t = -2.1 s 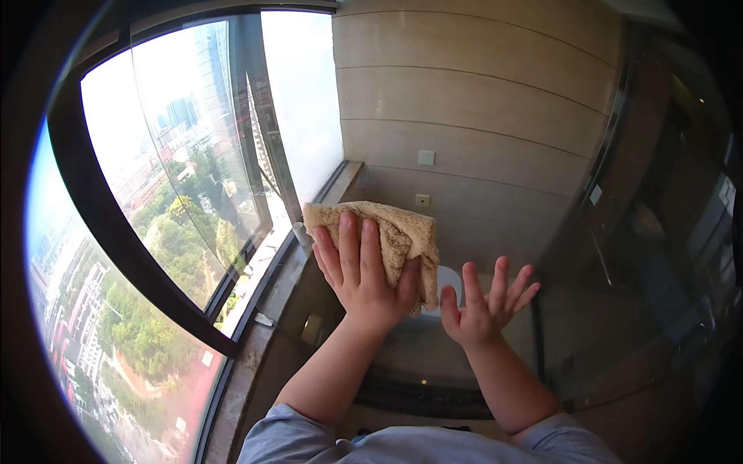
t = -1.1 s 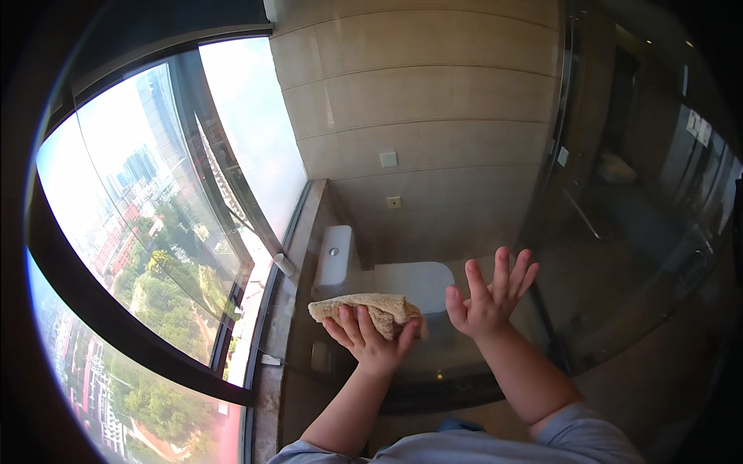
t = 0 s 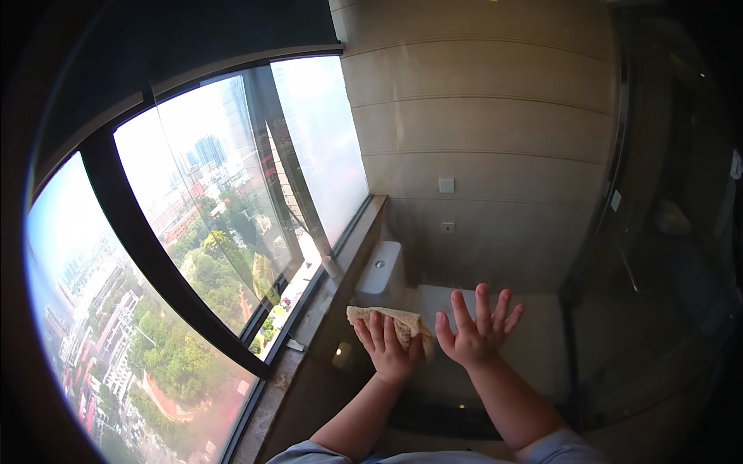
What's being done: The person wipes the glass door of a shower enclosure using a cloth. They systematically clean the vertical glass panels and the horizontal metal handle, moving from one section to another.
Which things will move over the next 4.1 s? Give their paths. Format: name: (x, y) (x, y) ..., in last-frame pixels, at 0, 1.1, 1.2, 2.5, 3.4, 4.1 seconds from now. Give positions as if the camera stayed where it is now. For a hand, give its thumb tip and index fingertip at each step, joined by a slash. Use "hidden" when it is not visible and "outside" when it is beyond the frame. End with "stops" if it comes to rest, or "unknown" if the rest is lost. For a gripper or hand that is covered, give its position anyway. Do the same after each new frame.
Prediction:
beige cleaning cloth: (392, 325) (307, 258) (302, 258) (297, 306) (284, 310) (295, 318)
left hand: (416, 333)/(386, 314) (327, 269)/(294, 243) (322, 264)/(288, 239) (315, 317)/(290, 293) (297, 317)/(274, 298) (312, 327)/(286, 309)
right hand: (447, 315)/(456, 290) (376, 305)/(388, 276) (375, 306)/(388, 277) (325, 292)/(332, 265) stops

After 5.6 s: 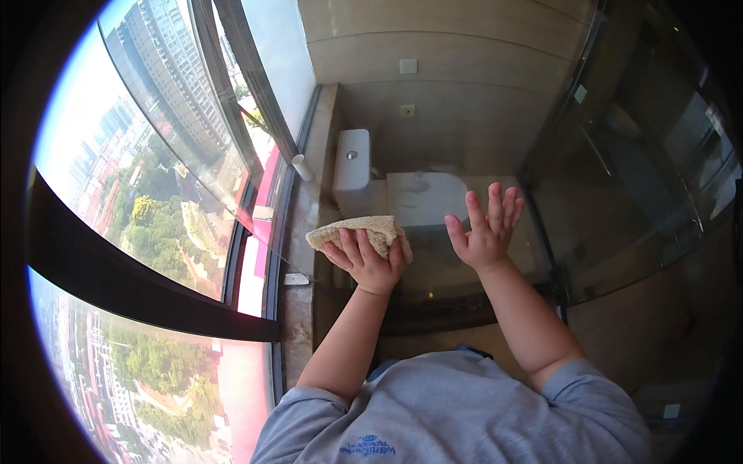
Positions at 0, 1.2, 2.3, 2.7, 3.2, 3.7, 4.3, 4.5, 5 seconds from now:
beige cleaning cloth: (361, 235) (487, 212) (528, 210) (522, 210) (542, 215) (536, 232) (560, 213) (583, 209) (574, 227)
left hand: (394, 239)/(356, 227) (500, 217)/(475, 199) (545, 217)/(542, 198) (543, 236)/(536, 207) (486, 227)/(483, 203) (488, 227)/(486, 205) (507, 233)/(504, 207) (547, 217)/(553, 194) (544, 218)/(547, 198)
right hand: (452, 216)/(465, 190) (537, 206)/(544, 183) (566, 211)/(575, 193) (566, 247)/(570, 225) (511, 234)/(537, 212) (517, 240)/(532, 223) (539, 225)/(556, 209) (568, 218)/(582, 200) (559, 240)/(571, 223)

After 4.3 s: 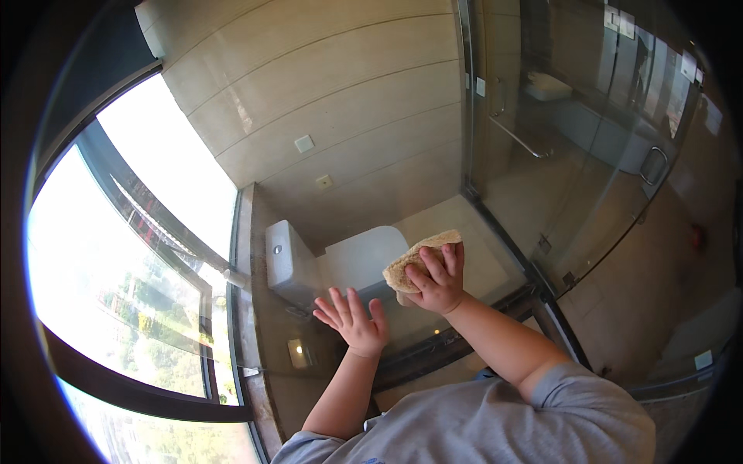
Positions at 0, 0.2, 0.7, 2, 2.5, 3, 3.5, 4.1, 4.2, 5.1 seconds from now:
beige cleaning cloth: (420, 262) (449, 246) (464, 260) (514, 225) (539, 196) (522, 233) (575, 169) (575, 185) (581, 176) (600, 174)
left hand: (372, 302)/(347, 286) (413, 270)/(394, 252) (408, 273)/(385, 261) (445, 249)/(424, 237) (450, 251)/(434, 237) (469, 247)/(445, 233) (534, 214)/(523, 193) unknown
right hand: (404, 282)/(404, 265) (437, 261)/(438, 240) (452, 279)/(453, 260) (496, 240)/(511, 218) (527, 198)/(546, 175) (505, 243)/(519, 224) (565, 171)/(579, 150) (571, 196)/(573, 180) (576, 185)/(580, 169) (592, 177)/(602, 162)

